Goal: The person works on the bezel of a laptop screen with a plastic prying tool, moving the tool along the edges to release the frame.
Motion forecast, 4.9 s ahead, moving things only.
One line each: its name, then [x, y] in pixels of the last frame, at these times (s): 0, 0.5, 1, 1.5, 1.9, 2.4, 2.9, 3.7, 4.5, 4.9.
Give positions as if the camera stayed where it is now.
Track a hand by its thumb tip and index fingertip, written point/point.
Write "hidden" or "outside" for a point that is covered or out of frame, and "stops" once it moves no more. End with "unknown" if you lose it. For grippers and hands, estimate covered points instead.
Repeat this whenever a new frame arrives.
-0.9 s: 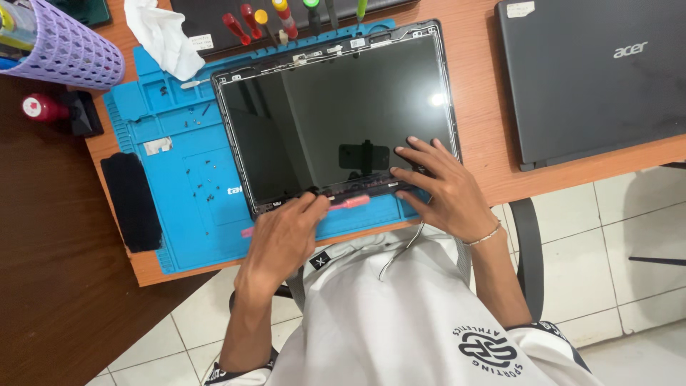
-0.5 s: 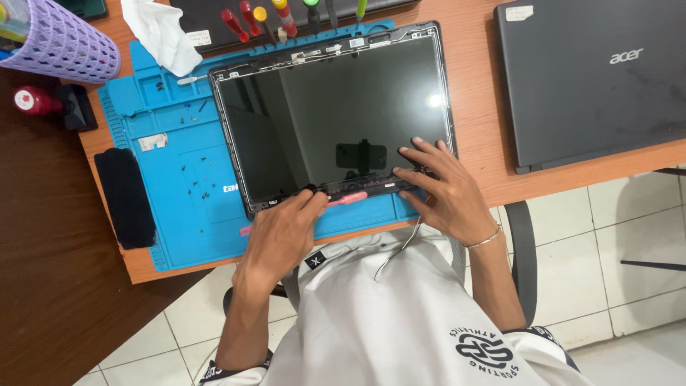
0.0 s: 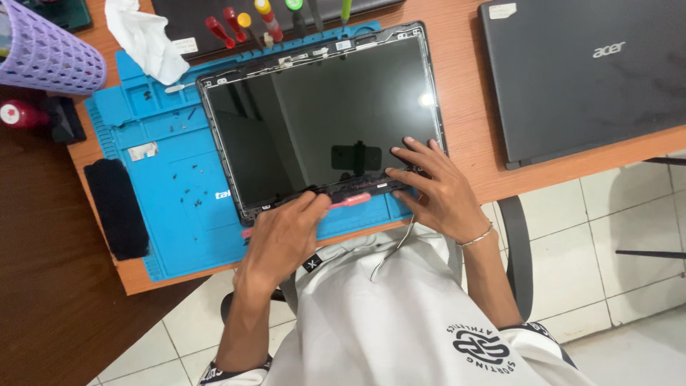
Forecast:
pink plastic prying tool: [336, 205] [346, 207] [330, 198] [337, 205] [337, 202] [353, 203] [349, 201] [347, 198] [338, 208] [300, 210]
left hand: [320, 212]/[321, 209] [319, 217]/[326, 210] [314, 209]/[317, 204] [318, 212]/[321, 207] [317, 214]/[324, 205] [325, 212]/[336, 204] [326, 211]/[335, 202] [326, 210]/[329, 203] [319, 211]/[323, 209] [282, 218]/[288, 213]

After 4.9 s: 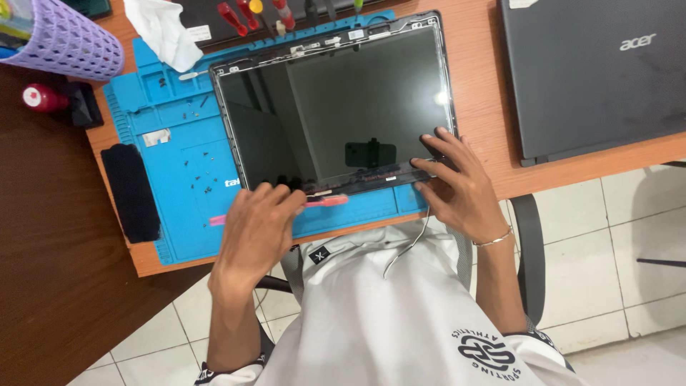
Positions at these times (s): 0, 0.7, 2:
pink plastic prying tool: [313, 204] [296, 204] [342, 196]
left hand: [295, 211]/[301, 206] [275, 213]/[283, 208] [322, 205]/[324, 203]

